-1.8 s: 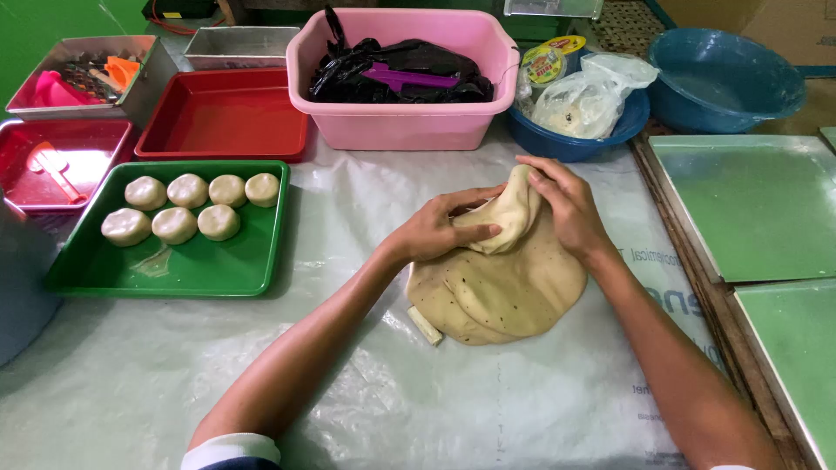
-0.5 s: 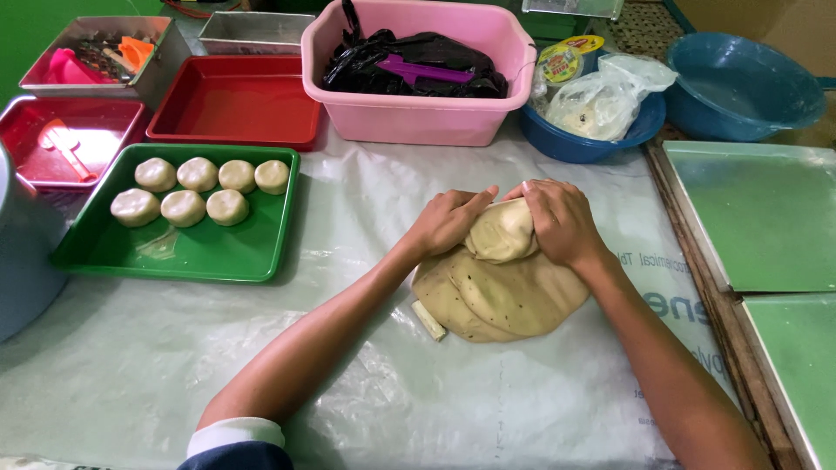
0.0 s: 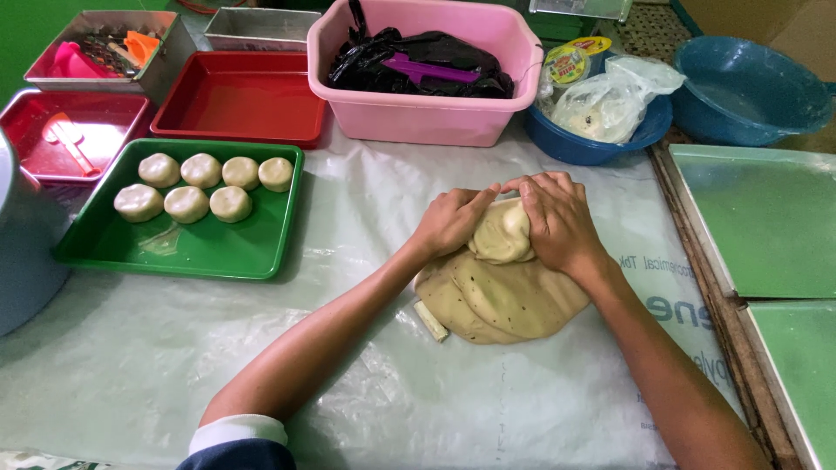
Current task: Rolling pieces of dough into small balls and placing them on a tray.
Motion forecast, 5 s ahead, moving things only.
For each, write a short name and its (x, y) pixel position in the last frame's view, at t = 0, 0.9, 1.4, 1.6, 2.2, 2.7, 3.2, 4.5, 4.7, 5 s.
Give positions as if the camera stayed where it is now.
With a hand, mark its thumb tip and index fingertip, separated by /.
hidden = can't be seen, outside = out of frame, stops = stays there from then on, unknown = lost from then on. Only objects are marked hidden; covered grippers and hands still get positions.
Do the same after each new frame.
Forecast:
left hand: (496, 190)/(490, 222) (519, 208)/(522, 192) (523, 260)/(520, 207) (518, 250)/(519, 211) (513, 239)/(519, 209) (517, 252)/(525, 189) (528, 252)/(541, 209) (526, 243)/(532, 219) (522, 245)/(526, 222) (520, 243)/(524, 231)
right hand: (526, 187)/(507, 187) (508, 252)/(507, 214) (508, 231)/(512, 206) (509, 237)/(508, 210) (488, 239)/(509, 212) (499, 237)/(503, 211) (511, 230)/(511, 216) (504, 248)/(500, 212) (495, 247)/(498, 211) (491, 235)/(501, 218)

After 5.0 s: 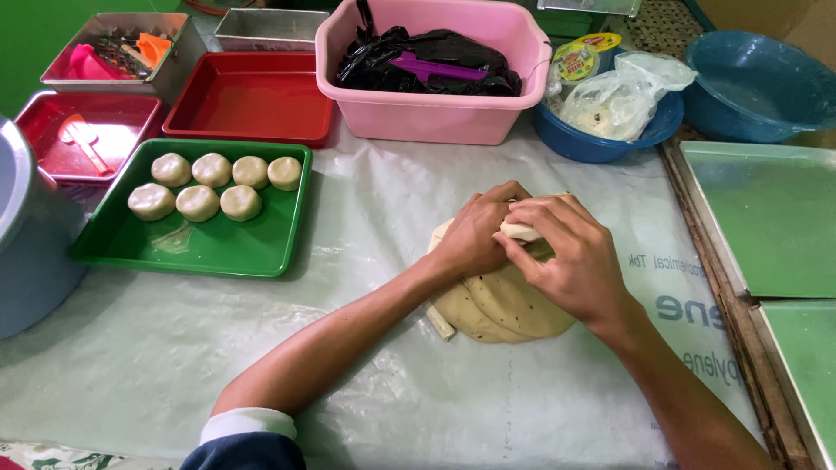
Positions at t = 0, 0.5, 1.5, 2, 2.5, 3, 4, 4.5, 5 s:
large speckled dough mass: (504, 283) (512, 278) (515, 275) (517, 274) (532, 272) (553, 277) (526, 256) (532, 273) (530, 274)
small dough piece: (522, 230) (549, 211) (576, 222) (575, 227) (613, 231) (614, 196) (593, 205) (592, 201) (573, 190)
left hand: (527, 243)/(531, 231) (525, 220)/(522, 234) (524, 214)/(512, 234) (528, 213)/(514, 234) (530, 207)/(525, 217) (534, 215)/(537, 216) (566, 305)/(573, 300) (538, 217)/(541, 206) (539, 241)/(542, 219)
right hand: (498, 234)/(507, 218) (532, 207)/(528, 197) (560, 227)/(553, 212) (565, 196)/(552, 185) (621, 149)/(610, 211) (590, 180)/(594, 164) (567, 185)/(564, 180) (577, 170)/(569, 181) (562, 181)/(564, 154)

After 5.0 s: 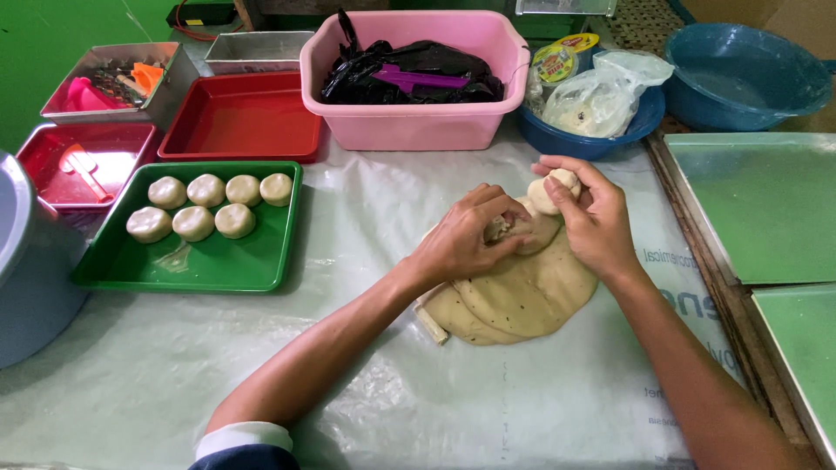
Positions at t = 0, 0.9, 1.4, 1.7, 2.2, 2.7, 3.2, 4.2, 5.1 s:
small dough piece: (553, 191) (557, 192) (537, 200) (518, 209) (515, 211) (496, 212) (496, 216) (461, 181) (456, 208)
left hand: (523, 242)/(524, 221) (498, 209)/(491, 210) (506, 209)/(493, 178) (528, 219)/(502, 168) (522, 205)/(503, 213) (504, 180)/(497, 216) (516, 214)/(519, 210) (502, 191)/(486, 168) (485, 183)/(472, 215)
right hand: (542, 183)/(541, 157) (552, 176)/(549, 162) (539, 184)/(540, 168) (524, 194)/(526, 175) (522, 193)/(516, 179) (496, 226)/(502, 198) (510, 209)/(508, 196) (542, 191)/(538, 149) (476, 235)/(476, 206)

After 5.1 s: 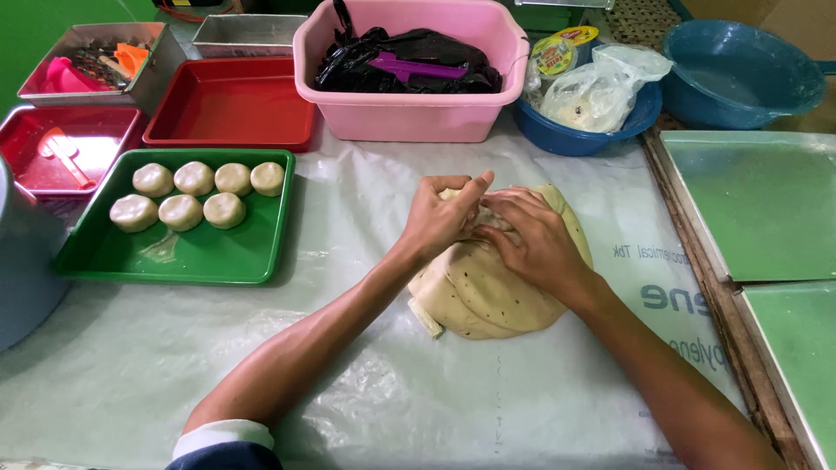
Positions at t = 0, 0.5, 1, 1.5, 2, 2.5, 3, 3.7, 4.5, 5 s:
small dough piece: (457, 202) (479, 214) (536, 235) (525, 214) (424, 203) (443, 228) (455, 218) (461, 202) (458, 200) (462, 210)
left hand: (488, 178)/(474, 211) (514, 199)/(519, 234) (484, 178)/(528, 220) (461, 175)/(492, 202) (459, 187)/(462, 176) (460, 191)/(457, 234) (469, 192)/(476, 201) (488, 220)/(476, 211) (486, 219)/(474, 222) (466, 183)/(477, 217)
right hand: (477, 231)/(478, 201) (499, 230)/(505, 178) (504, 223)/(504, 203) (538, 151)/(515, 200) (417, 238)/(433, 162) (476, 205)/(467, 167) (439, 256)/(442, 181) (454, 208)/(444, 192) (457, 218)/(449, 174) (436, 237)/(445, 185)

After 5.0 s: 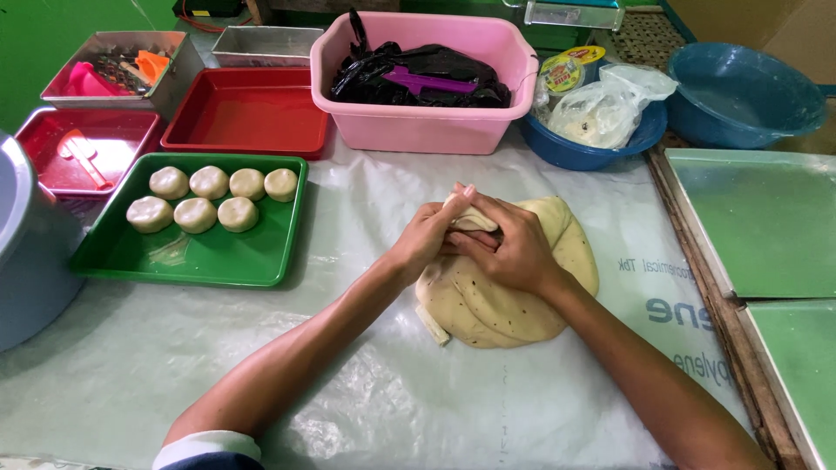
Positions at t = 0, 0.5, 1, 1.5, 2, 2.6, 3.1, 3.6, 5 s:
small dough piece: (472, 215) (459, 212) (441, 230) (458, 225) (503, 223) (448, 253) (449, 228) (439, 226) (444, 239)
left hand: (476, 189)/(486, 223) (485, 204)/(482, 210) (448, 175)/(450, 236) (456, 174)/(480, 217) (476, 186)/(501, 202) (416, 176)/(468, 166) (432, 173)/(457, 129) (392, 170)/(432, 133) (430, 193)/(409, 127)
right hand: (445, 240)/(456, 190) (505, 213)/(482, 163) (522, 188)/(495, 181) (482, 211)/(486, 178) (507, 197)/(494, 212) (422, 280)/(427, 193) (477, 227)/(467, 158) (427, 240)/(419, 171) (472, 255)/(432, 168)

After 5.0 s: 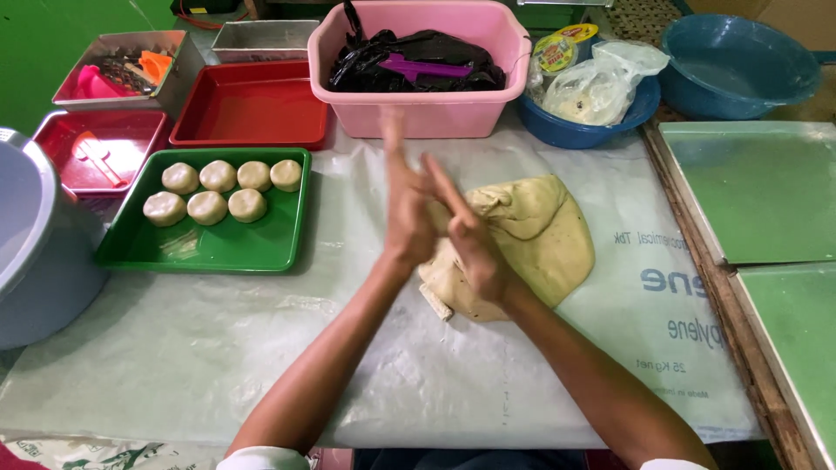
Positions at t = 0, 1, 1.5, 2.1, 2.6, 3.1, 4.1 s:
small dough piece: (439, 215) (515, 232) (476, 221) (441, 224) (491, 236) (479, 222) (519, 221)
left hand: (425, 173)/(402, 111) (538, 297)/(508, 170) (497, 219)/(457, 138) (423, 169)/(411, 106) (509, 276)/(499, 152) (498, 222)/(465, 147) (533, 242)/(524, 190)
right hand: (462, 226)/(426, 149) (577, 154)/(533, 103) (509, 195)/(474, 122) (464, 217)/(438, 164) (491, 208)/(472, 164) (525, 182)/(480, 123) (637, 139)/(558, 91)

